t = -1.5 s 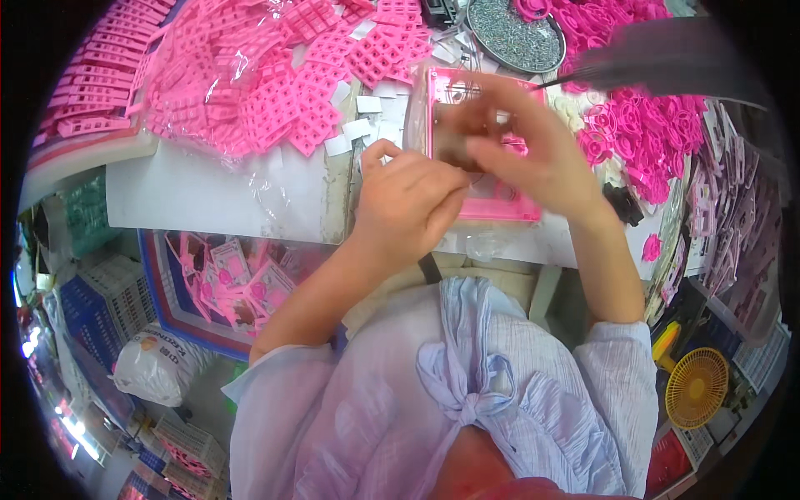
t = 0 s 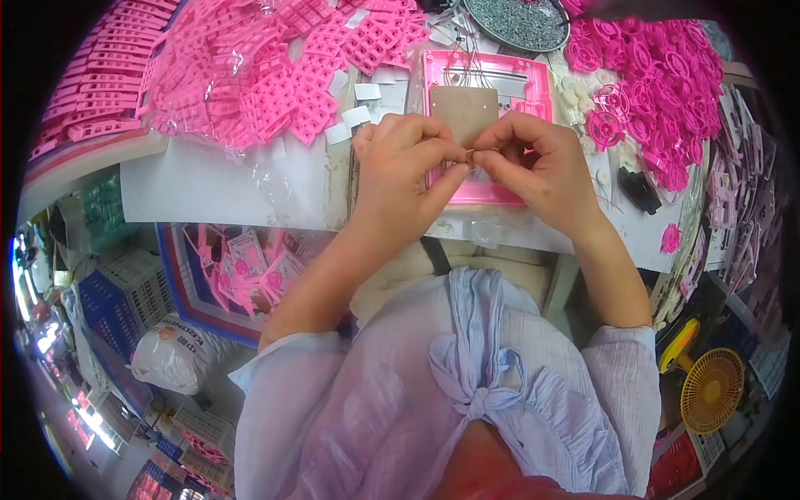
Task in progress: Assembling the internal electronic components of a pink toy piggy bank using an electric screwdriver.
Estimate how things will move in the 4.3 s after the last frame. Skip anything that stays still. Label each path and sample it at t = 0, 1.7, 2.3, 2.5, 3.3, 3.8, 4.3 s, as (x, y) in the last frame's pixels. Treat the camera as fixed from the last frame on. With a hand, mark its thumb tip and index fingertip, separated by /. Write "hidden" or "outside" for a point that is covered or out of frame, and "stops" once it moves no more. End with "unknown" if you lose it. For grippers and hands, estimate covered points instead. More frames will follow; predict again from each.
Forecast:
small copper contact plate: (471, 155) (476, 156) (474, 171) (458, 172) (452, 169) (447, 166) (448, 163)
thin red and black wire pair: hidden hidden hidden (431, 202) (431, 202) (424, 117) (423, 141)
left hand: (456, 172)/(456, 160) (458, 170)/(457, 158) (458, 160)/(461, 157) (460, 155)/(459, 144) (420, 191)/(408, 166) (420, 86)/(440, 114) (399, 115)/(424, 128)
right hand: (481, 158)/(479, 150) (490, 158)/(488, 146) (483, 181)/(486, 170) (477, 191)/(475, 175) (482, 198)/(469, 174) (465, 209)/(456, 169) (468, 161)/(470, 160)

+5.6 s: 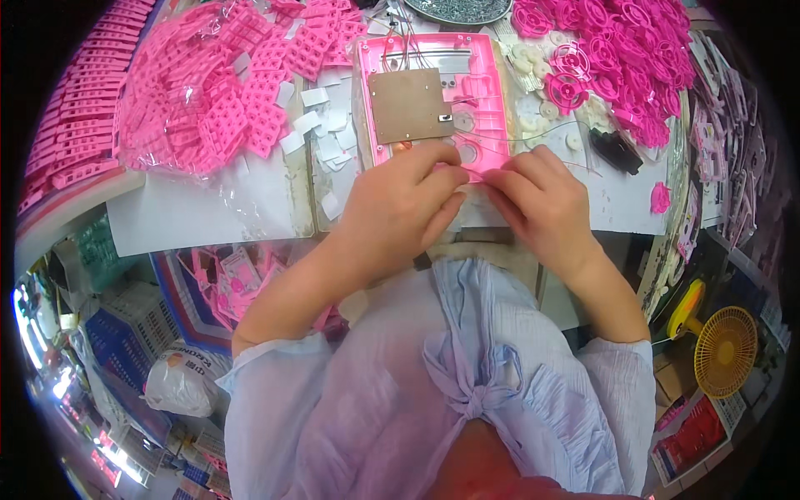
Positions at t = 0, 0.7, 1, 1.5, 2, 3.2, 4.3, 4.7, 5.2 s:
bundle of thin circuit board wires: (405, 50) (405, 50) (405, 50) (415, 52) (418, 55) (451, 49) (422, 57) (452, 84) (453, 82)
thin red and black wire pair: (475, 179) (490, 172) (477, 169) (450, 163) stops
left hand: (456, 196)/(463, 178) (447, 202)/(486, 181) (444, 205)/(479, 180) (414, 60)/(403, 53) (413, 54)/(406, 52) (425, 70)/(424, 61) (411, 67)/(407, 61) (441, 78)/(439, 72) (440, 75)/(426, 60)
right hand: (494, 189)/(493, 177) (515, 216)/(498, 171) (502, 152)/(483, 116) (433, 53)/(450, 48) (438, 130)/(414, 109) (490, 57)/(480, 42) (457, 69)/(455, 59) (469, 115)/(479, 112) (484, 92)/(469, 79)

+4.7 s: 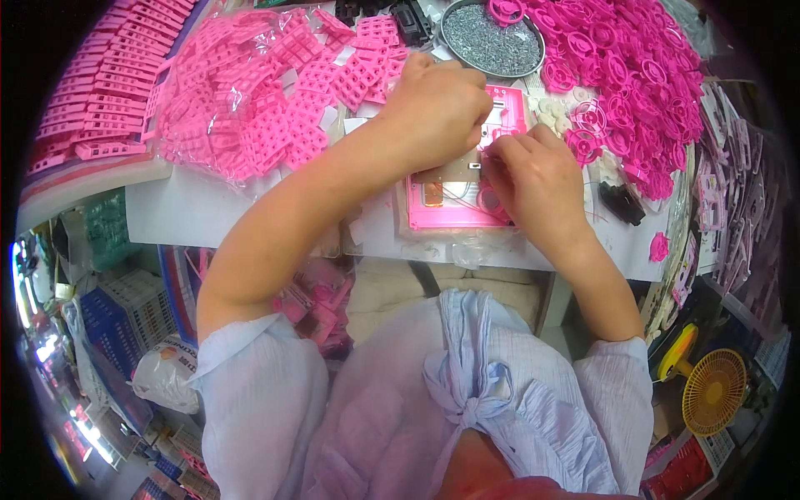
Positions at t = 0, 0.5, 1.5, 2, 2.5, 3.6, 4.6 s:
bundle of thin circuit board wires: (485, 135) (485, 132) (489, 115) (490, 109) (485, 116) (451, 95) (451, 116)
left hand: (472, 125)/(471, 119) (471, 121)/(460, 105) (476, 106)/(481, 103) (477, 108)/(478, 99) (478, 110)/(477, 101) (453, 92)/(445, 81) (438, 130)/(436, 123)
right hand: (494, 163)/(503, 161) (510, 143)/(498, 129) (494, 129)/(498, 119) (493, 133)/(498, 124) (501, 155)/(493, 144) (467, 93)/(473, 89) (481, 141)/(472, 109)

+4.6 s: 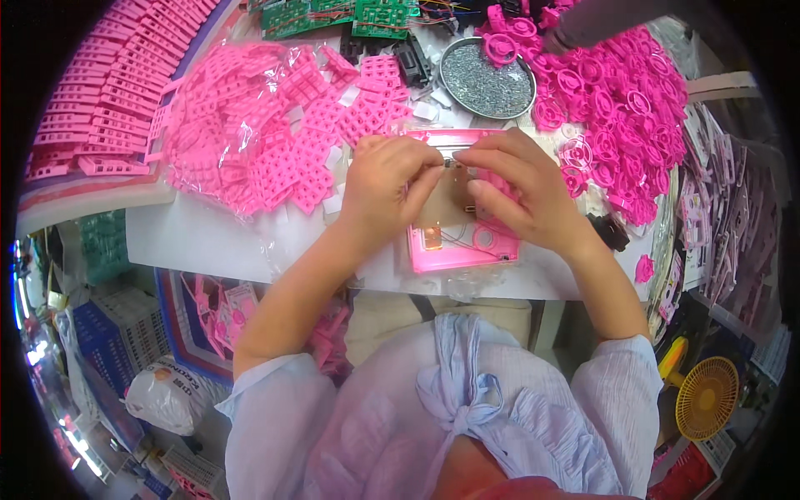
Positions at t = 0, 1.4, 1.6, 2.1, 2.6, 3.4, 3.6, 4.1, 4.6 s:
grey electric screwdriver: (612, 18) (612, 18) (612, 18) (612, 18) (612, 18) (612, 18) (612, 18) (575, 30) (681, 221)
black plastic mechanism: hidden (473, 180) (461, 177) (464, 179) (463, 193) (447, 196) (452, 183) stops
bundle of thin circuit board wires: (449, 161) (428, 151) (435, 151) (447, 159) (454, 171) (460, 164) hidden hidden hidden
left hand: (435, 171)/(434, 165) (424, 162)/(419, 154) (425, 164)/(422, 156) (434, 166)/(432, 155) (436, 182)/(439, 172) (448, 173)/(441, 169) (455, 131)/(448, 123) (483, 79)/(469, 77) (477, 203)/(479, 196)
right hand: (475, 183)/(467, 152) (456, 203)/(446, 151) (458, 207)/(447, 133) (489, 204)/(472, 156) (486, 211)/(462, 175) (485, 211)/(469, 177) (604, 157)/(605, 117) outside (657, 251)/(652, 143)

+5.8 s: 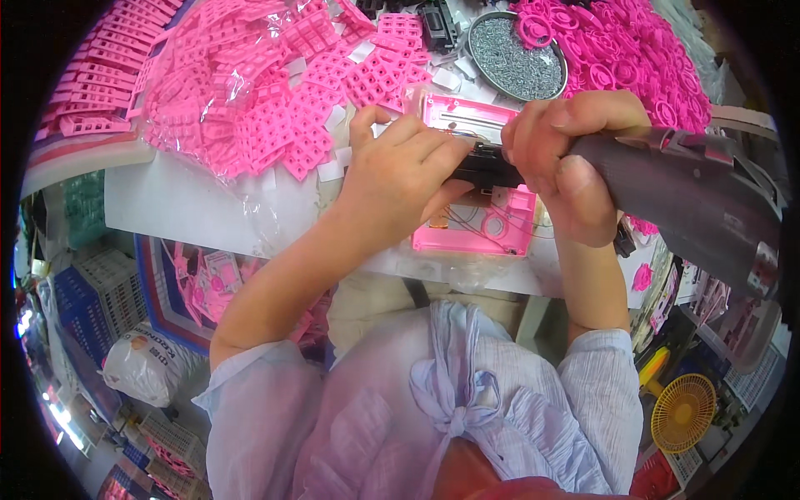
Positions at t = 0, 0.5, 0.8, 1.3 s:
grey electric screwdriver: (669, 185) (659, 211) (652, 196) (710, 83)
left hand: (462, 188)/(467, 149) (460, 190)/(466, 152) (460, 194)/(465, 158) (457, 188)/(447, 125)
right hand: (560, 165)/(557, 105) (496, 180)/(518, 135) (508, 190)/(511, 106) (515, 180)/(508, 138)

